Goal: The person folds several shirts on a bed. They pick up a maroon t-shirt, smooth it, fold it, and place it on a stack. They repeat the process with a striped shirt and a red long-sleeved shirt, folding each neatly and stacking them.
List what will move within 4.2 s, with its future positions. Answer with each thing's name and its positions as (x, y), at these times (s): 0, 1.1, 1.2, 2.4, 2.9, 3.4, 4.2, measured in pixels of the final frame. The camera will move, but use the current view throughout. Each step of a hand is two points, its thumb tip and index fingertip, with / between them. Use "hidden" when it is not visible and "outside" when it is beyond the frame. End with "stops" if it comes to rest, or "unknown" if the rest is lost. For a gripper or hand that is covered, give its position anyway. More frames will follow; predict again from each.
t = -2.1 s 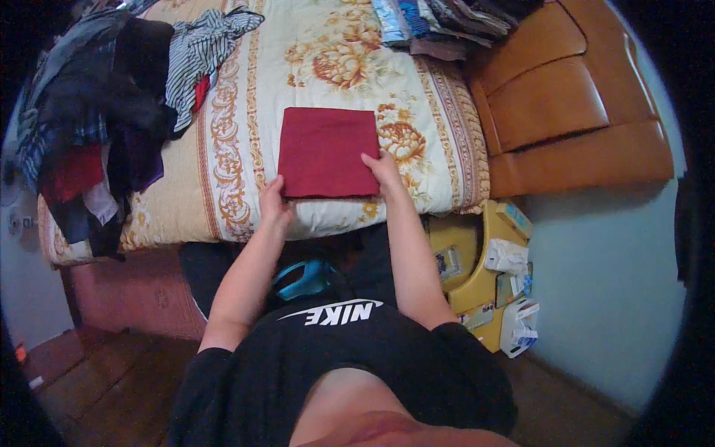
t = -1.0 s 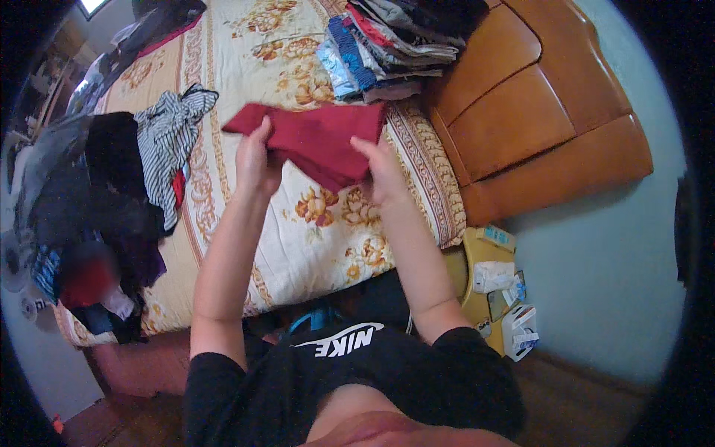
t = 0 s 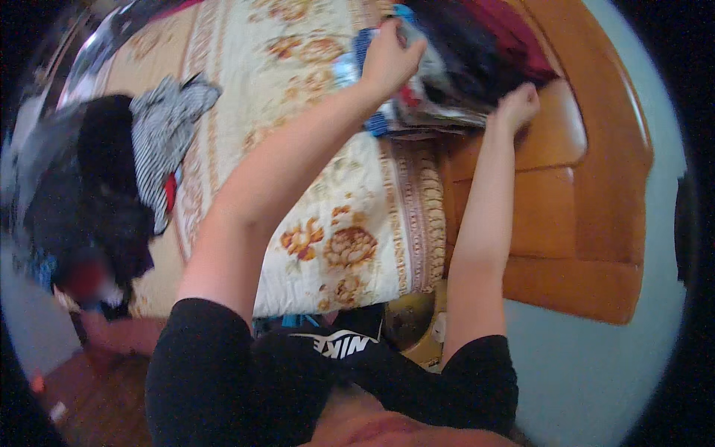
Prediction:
black-and-white striped shirt: (165, 132) (185, 200) (238, 244) (272, 257) (272, 265) (294, 266) (272, 254)
left hand: (419, 44)/(403, 32) (217, 272)/(221, 268) (278, 309)/(278, 305) (239, 311)/(233, 298) (235, 320)/(231, 316) (237, 270)/(230, 255) (162, 269)/(158, 258)
right hand: (534, 84)/(522, 81) (295, 214)/(283, 213) (270, 250)/(268, 238) (257, 242)/(254, 236) (273, 264)/(278, 255) (294, 317)/(293, 306) (395, 225)/(393, 212)

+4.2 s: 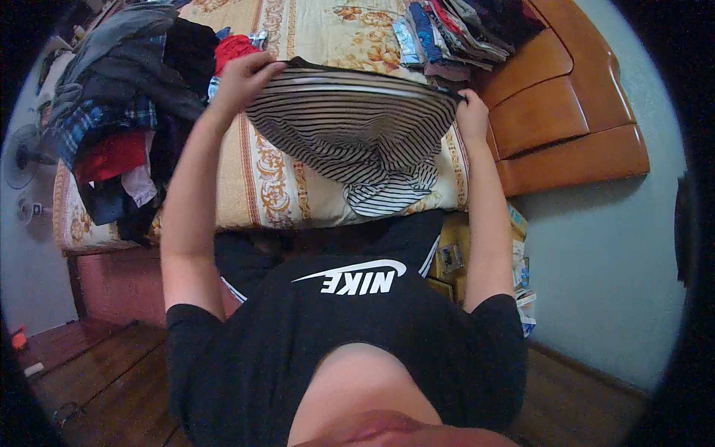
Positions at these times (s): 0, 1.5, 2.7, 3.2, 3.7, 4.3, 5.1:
black-and-white striped shirt: (357, 129) outside (319, 151) (303, 148) (281, 152) (313, 148) (330, 136)
left hand: (283, 69)/(276, 68) (149, 30)/(152, 23) (249, 225)/(249, 216) (233, 192)/(227, 196) (230, 192)/(227, 194) (243, 209)/(238, 194) (238, 187)/(235, 183)
right hand: (465, 99)/(461, 92) (501, 19)/(499, 18) (433, 216)/(433, 209) (285, 158)/(290, 160) (202, 119)/(210, 122) (330, 175)/(338, 169) (343, 175)/(350, 171)

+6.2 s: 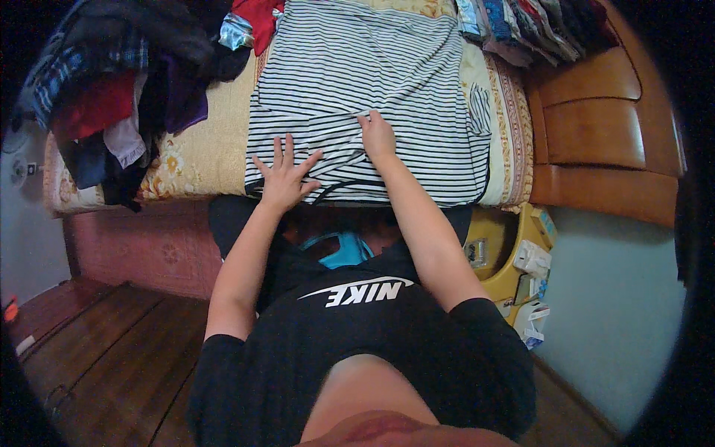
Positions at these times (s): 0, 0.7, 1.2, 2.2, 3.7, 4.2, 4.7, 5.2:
black-and-white striped shirt: (363, 101) (368, 100) (369, 104) (379, 107) (373, 108) (375, 108) (372, 109) (372, 102)
left hand: (320, 184)/(321, 152) (326, 184)/(324, 148) (326, 180)/(327, 144) (427, 137)/(406, 121) (394, 157)/(381, 125) (401, 130)/(395, 125) (376, 126)/(369, 133) (322, 82)/(313, 84)
right hand: (359, 116)/(369, 115) (376, 132)/(385, 127) (480, 110)/(466, 116) (468, 135)/(473, 126) (470, 153)/(469, 137) (468, 132)/(470, 131) (437, 158)/(447, 141) (472, 146)/(476, 141)

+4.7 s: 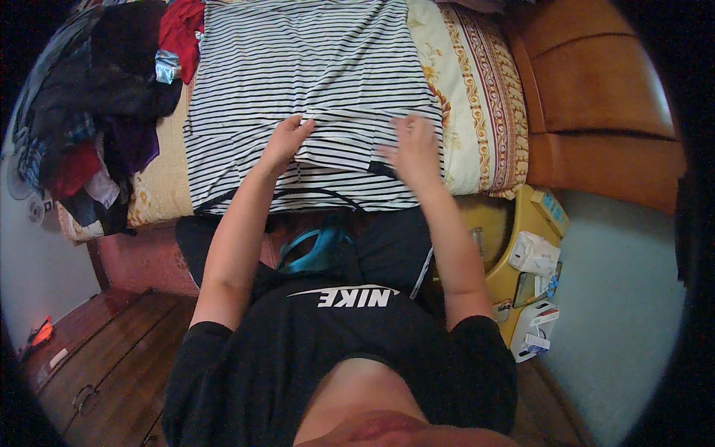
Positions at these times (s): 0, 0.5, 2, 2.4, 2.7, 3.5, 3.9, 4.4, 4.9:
left hand: (313, 123)/(310, 131) (247, 91)/(244, 94) (207, 54)/(188, 46) (201, 114)/(187, 101) (222, 183)/(210, 161) (309, 174)/(313, 158) (246, 207)/(242, 178) (219, 202)/(228, 183) (212, 204)/(220, 188)
right hand: (389, 146)/(398, 124) (435, 124)/(442, 117) (420, 24)/(429, 29) (441, 93)/(445, 100) (398, 158)/(406, 136) (305, 159)/(301, 142) (288, 165)/(281, 151) (395, 198)/(391, 162) (405, 188)/(403, 182)

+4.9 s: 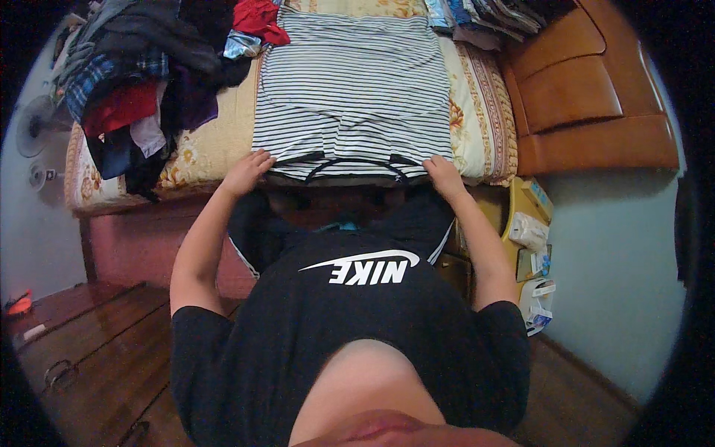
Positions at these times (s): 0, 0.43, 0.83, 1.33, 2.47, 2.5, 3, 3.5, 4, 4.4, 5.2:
black-and-white striped shirt: (353, 95) (353, 102) (356, 92) (356, 87) (356, 112) (356, 111) (356, 115) (351, 115) (351, 128) (353, 112) (353, 112)
left hand: (261, 171)/(273, 157) (259, 192)/(269, 185) (259, 129)/(268, 124) (265, 101)/(258, 99) (261, 130)/(251, 124) (263, 119)/(251, 111) (258, 69)/(253, 80) (266, 62)/(253, 70) (258, 81)/(249, 77) (286, 126)/(276, 122) (289, 109)/(281, 113)
right hand: (430, 171)/(429, 166) (439, 190)/(429, 181) (435, 140)/(430, 135) (432, 101)/(438, 103) (457, 156)/(464, 162) (457, 156)/(464, 162) (449, 137)/(461, 142) (425, 94)/(444, 79) (422, 91)/(435, 83) (423, 125)/(430, 119) (420, 107)/(425, 107)

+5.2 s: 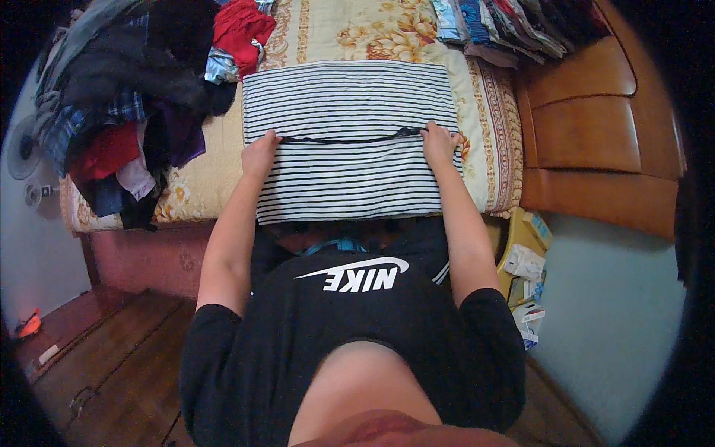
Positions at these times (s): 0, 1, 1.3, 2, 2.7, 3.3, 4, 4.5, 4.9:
black-and-white striped shirt: (350, 141) (352, 140) (358, 140) (359, 142) (356, 140) (352, 142) (348, 189) (343, 150) (345, 149)
left hand: (280, 139)/(271, 142) (269, 213)/(280, 196) (269, 210)/(279, 191) (270, 215)/(279, 193) (265, 215)/(278, 196) (260, 214)/(273, 195) (238, 255)/(257, 244) (235, 138)/(242, 135) (239, 128)/(241, 133)
right hand: (422, 132)/(428, 131) (440, 211)/(445, 180) (451, 150)/(454, 144) (456, 141)/(457, 139) (448, 132)/(448, 134) (441, 205)/(448, 175) (462, 238)/(455, 227) (457, 129)/(453, 133) (444, 104)/(449, 115)

